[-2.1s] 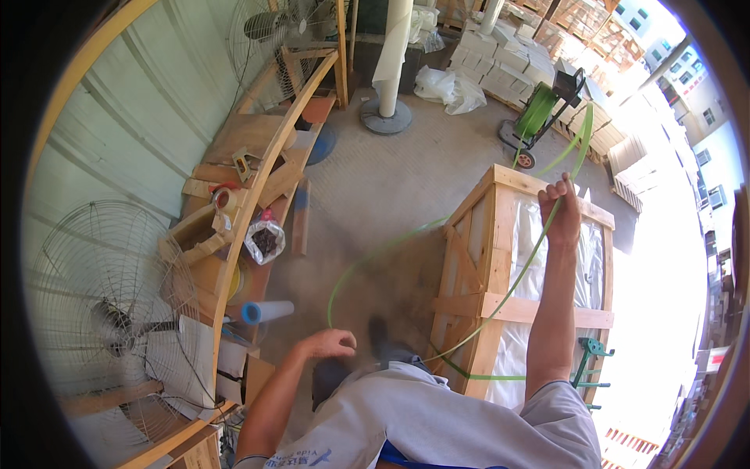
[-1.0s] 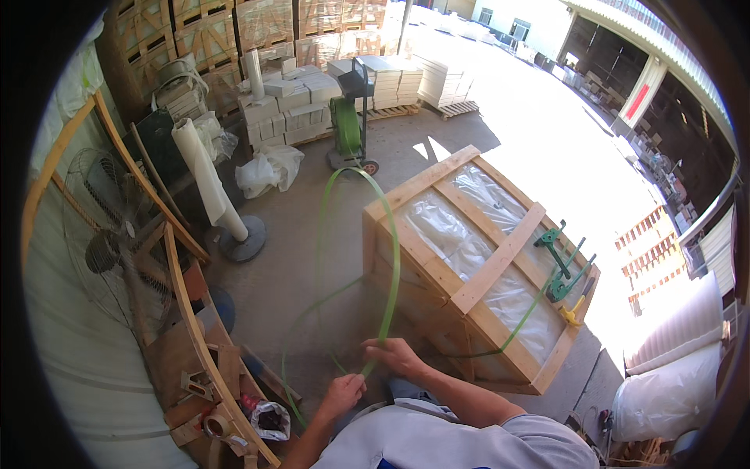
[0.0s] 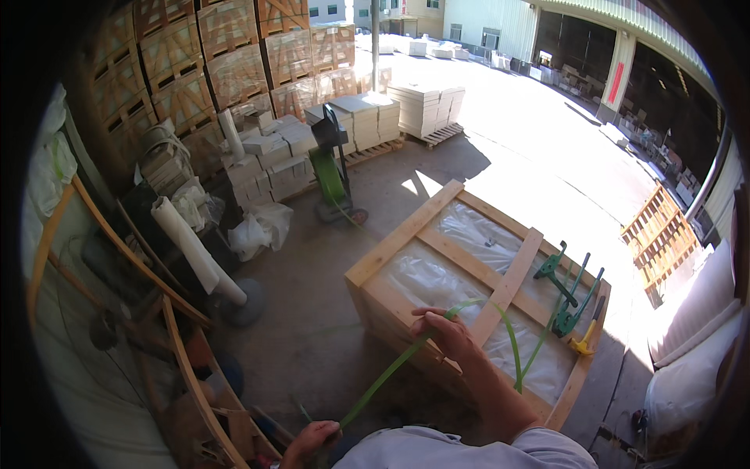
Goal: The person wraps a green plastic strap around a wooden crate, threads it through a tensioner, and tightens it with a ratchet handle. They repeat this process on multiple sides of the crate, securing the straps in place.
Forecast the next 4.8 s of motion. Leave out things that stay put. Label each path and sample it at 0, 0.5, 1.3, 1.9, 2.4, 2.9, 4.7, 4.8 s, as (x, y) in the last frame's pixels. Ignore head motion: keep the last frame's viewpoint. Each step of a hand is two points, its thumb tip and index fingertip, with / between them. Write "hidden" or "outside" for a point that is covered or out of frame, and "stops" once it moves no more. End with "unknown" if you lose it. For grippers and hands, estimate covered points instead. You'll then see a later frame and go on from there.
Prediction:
green plastic strap: (396, 365) (379, 384) (375, 387) (378, 391) (370, 381) (375, 390) (363, 442) (364, 443)
left hand: (339, 422)/(343, 433) (328, 419)/(327, 428) (317, 423)/(317, 433) (328, 418)/(328, 427) (304, 423)/(300, 432) (294, 423)/(289, 432) outside outside
right hand: (425, 321)/(412, 318) (388, 359)/(381, 356) (414, 336)/(405, 332) (397, 363)/(395, 364) (404, 341)/(397, 341) (414, 358)/(412, 355) (423, 418)/(421, 422) (420, 419)/(417, 423)

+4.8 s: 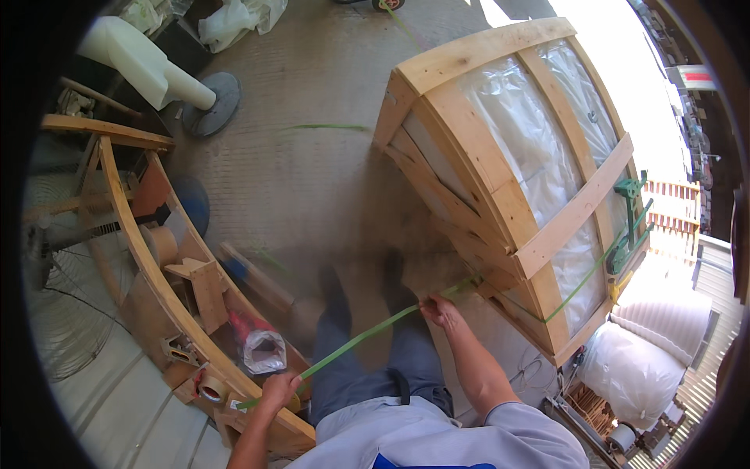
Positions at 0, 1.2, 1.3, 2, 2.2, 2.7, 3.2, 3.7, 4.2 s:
green plastic strap: (369, 333) (379, 238) (380, 241) (384, 219) (275, 218) stops
left hand: (299, 379)/(296, 382) (360, 273)/(359, 282) (356, 279)/(355, 289) (367, 242)/(364, 245) (392, 210)/(387, 200) (316, 304)/(311, 306) (358, 273)/(355, 273) (433, 305)/(425, 302) (548, 363)/(542, 361)
right hand: (430, 293)/(426, 297) (407, 214)/(405, 217) (406, 216)/(404, 219) (404, 226)/(403, 229) (411, 256)/(410, 259) (435, 308)/(430, 310) (440, 362)/(436, 361) (414, 403)/(409, 401) (487, 419)/(484, 416)

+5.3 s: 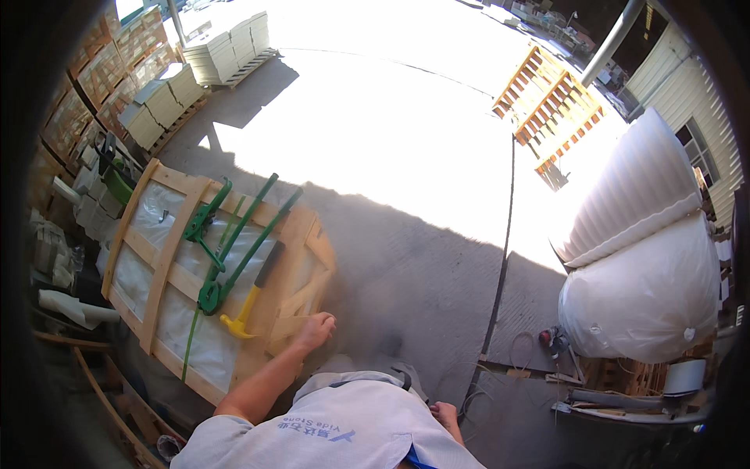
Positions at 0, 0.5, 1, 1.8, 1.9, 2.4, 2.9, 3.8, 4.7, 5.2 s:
green plastic strap: (152, 372) (152, 372) (152, 372) (152, 372) (152, 372) (152, 372) (152, 372) (221, 149) (205, 165) (218, 176)
left hand: (331, 319)/(334, 321) (326, 237)/(331, 240) (272, 194)/(280, 194) (243, 181)/(249, 181) (236, 173)/(241, 175) (181, 192)/(168, 196) (182, 190)/(171, 203) (179, 179)/(168, 186) (215, 162)/(217, 161) (221, 156)/(224, 157)
right hand: (437, 404)/(433, 404) (453, 240)/(450, 243) (437, 217)/(440, 220) (322, 132)/(324, 138) (309, 135)/(311, 142) (278, 133)/(283, 137) (263, 179)/(268, 180) (220, 148)/(220, 150) (193, 148)/(192, 152) (241, 213)/(242, 212)

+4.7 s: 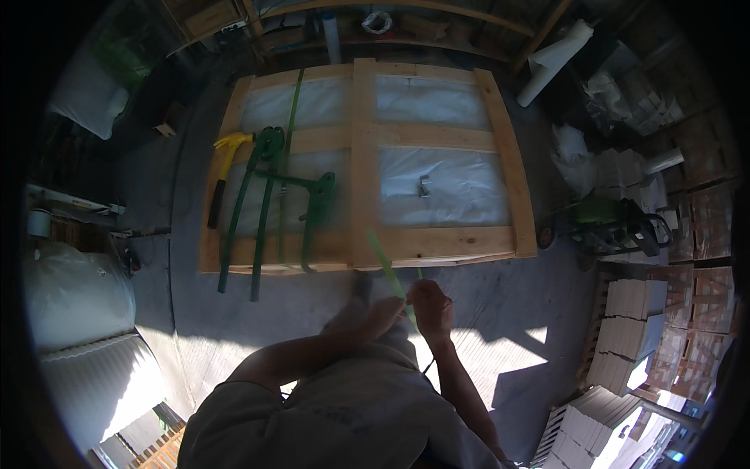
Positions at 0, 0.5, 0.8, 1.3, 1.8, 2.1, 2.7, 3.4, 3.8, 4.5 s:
green plastic strap: (398, 287) (392, 290) (391, 273) (421, 273) (440, 240) (454, 236) (452, 237) (431, 243) (427, 244) (427, 268)
green ratchet strap tensioner: (319, 197) (319, 197) (335, 187) (514, 186) (525, 190) (539, 188) (528, 193) (509, 211) (477, 248) (471, 249)
left hand: (403, 303)/(406, 307) (398, 315)/(401, 318) (402, 305)/(406, 306) (412, 247)/(419, 254) (457, 249)/(461, 256) (470, 254)/(474, 261) (468, 251)/(471, 259) (439, 255)/(443, 263) (432, 259)/(432, 266) (432, 284)/(429, 291)
right hand: (415, 296)/(414, 290) (305, 251)/(314, 255) (321, 228)/(321, 238) (513, 220)/(505, 233) (527, 217)/(529, 219) (564, 142)/(559, 139) (526, 214)/(532, 213) (504, 252)/(505, 255) (475, 294)/(479, 298) (472, 295)/(475, 300)

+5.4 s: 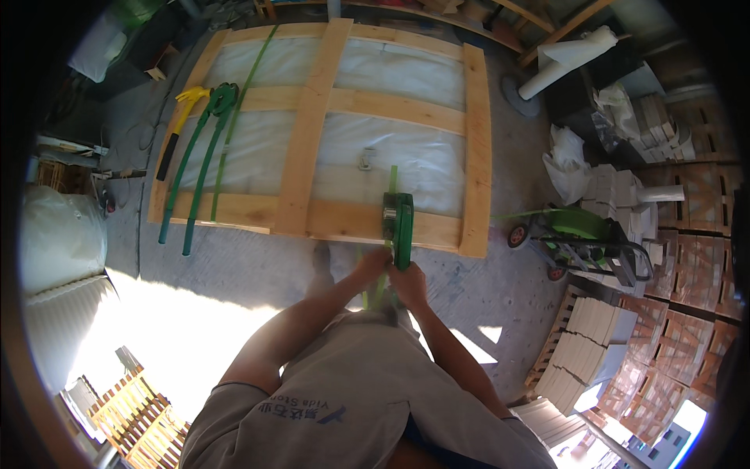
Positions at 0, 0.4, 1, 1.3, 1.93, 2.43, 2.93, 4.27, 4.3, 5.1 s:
green plastic strap: (380, 281) (375, 279) (360, 284) (355, 287) (349, 304) stops
left hand: (391, 257)/(389, 258) (382, 242)/(383, 242) (378, 235)/(383, 241) (377, 234)/(382, 240) (300, 251)/(303, 259) (417, 313)/(414, 317) (453, 272)/(452, 277) (460, 66)/(447, 62) (461, 66)/(448, 62) (463, 56)/(458, 64)
right hand: (388, 262)/(394, 275) (386, 260)/(389, 267) (427, 299)/(422, 302) (437, 346)/(433, 347) (498, 333)/(493, 334) (528, 262)/(523, 263) (549, 248)/(547, 252) (530, 80)/(530, 85) (528, 78)/(528, 83) (455, 79)/(459, 79)

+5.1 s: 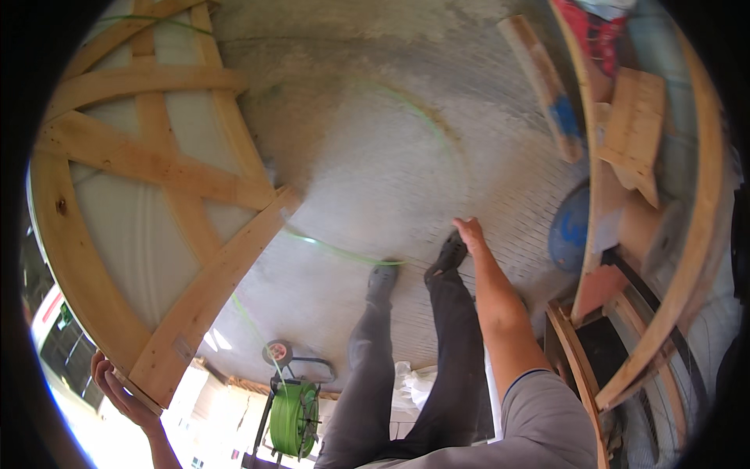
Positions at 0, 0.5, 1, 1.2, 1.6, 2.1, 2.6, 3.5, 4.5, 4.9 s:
green plastic strap: (439, 127) (422, 242) hidden hidden hidden hidden (85, 396) (130, 343) hidden hidden
left hand: (108, 376)/(109, 361) (121, 368)/(117, 357) (127, 354)/(119, 349) (113, 358)/(113, 349) unknown
right hand: (452, 219)/(463, 222) (416, 273)/(409, 273) outside/(203, 461) outside (132, 448)/(138, 432) (98, 218)/(105, 245) (203, 145)/(202, 153) (231, 85)/(230, 92) (86, 199)/(77, 214) (59, 239)/(62, 237)

